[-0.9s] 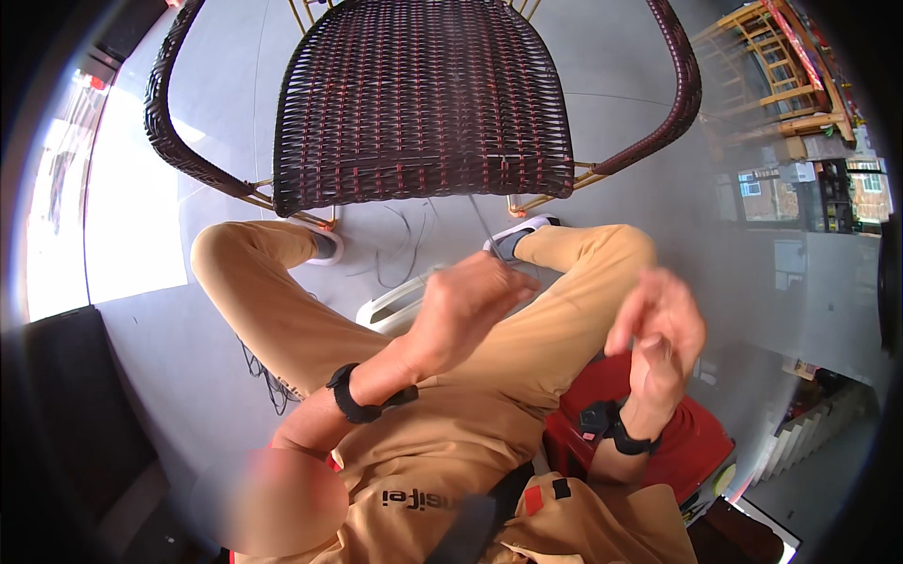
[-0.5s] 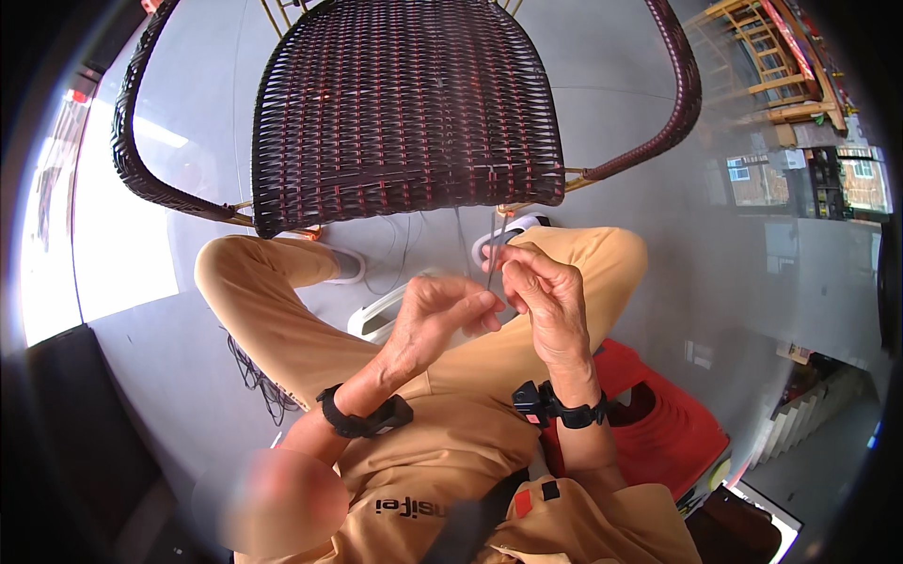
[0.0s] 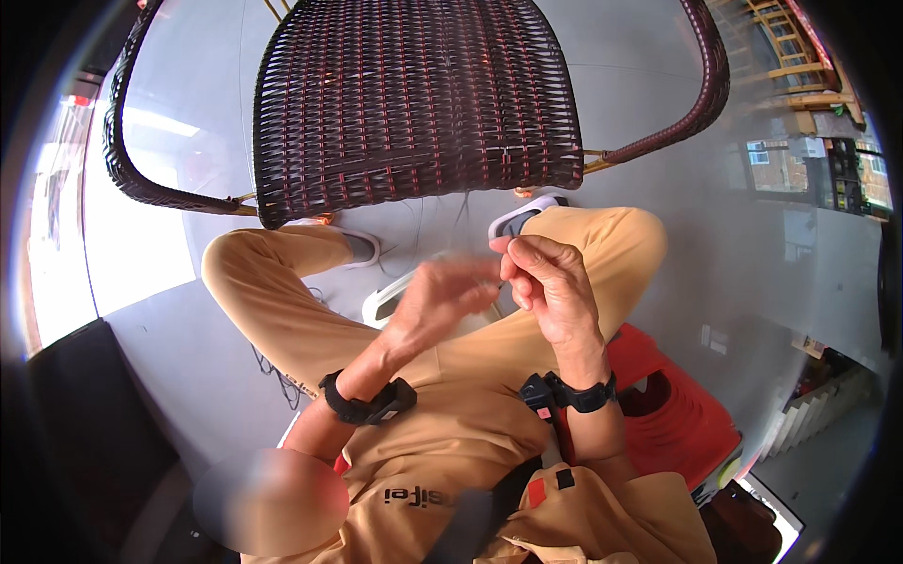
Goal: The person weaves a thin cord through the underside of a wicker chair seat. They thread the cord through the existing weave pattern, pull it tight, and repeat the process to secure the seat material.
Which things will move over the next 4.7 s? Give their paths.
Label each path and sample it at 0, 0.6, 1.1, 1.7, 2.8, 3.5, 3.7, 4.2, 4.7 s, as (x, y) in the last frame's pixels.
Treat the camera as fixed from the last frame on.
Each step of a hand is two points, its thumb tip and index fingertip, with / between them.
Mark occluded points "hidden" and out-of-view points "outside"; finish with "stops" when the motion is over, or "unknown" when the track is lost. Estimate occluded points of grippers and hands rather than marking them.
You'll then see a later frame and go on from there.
thin dark weaving cord: (501, 286) (463, 270) (491, 234) (461, 212) (453, 212) (452, 199) (451, 200) (455, 196) (459, 202)
left hand: (492, 286)/(498, 278) (464, 258)/(465, 263) (454, 215)/(441, 199) (455, 218)/(455, 223) (452, 214)/(454, 221) (436, 188)/(445, 172) (436, 186)/(443, 172) (431, 183)/(443, 158) (432, 185)/(444, 163)
right hand: (520, 240)/(497, 247) (480, 265)/(469, 278) (503, 237)/(495, 238) (473, 197)/(477, 193) (461, 187)/(465, 189) (462, 203)/(466, 202) stops

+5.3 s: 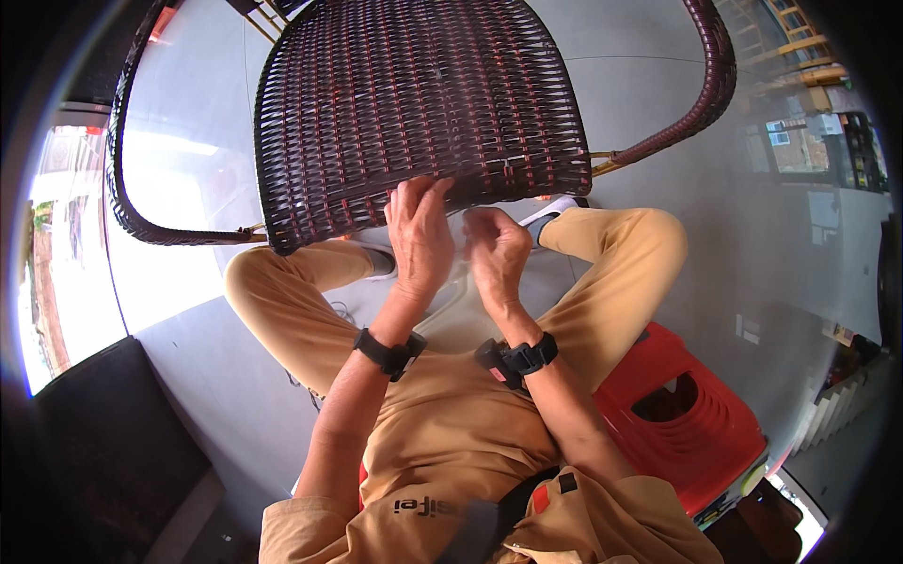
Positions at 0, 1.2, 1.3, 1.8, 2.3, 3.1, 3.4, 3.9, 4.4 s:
left hand: (439, 202)/(447, 178) (441, 198)/(450, 174) (441, 198)/(450, 174) (440, 206)/(449, 176) (435, 186)/(443, 162) (442, 175)/(445, 159) stops

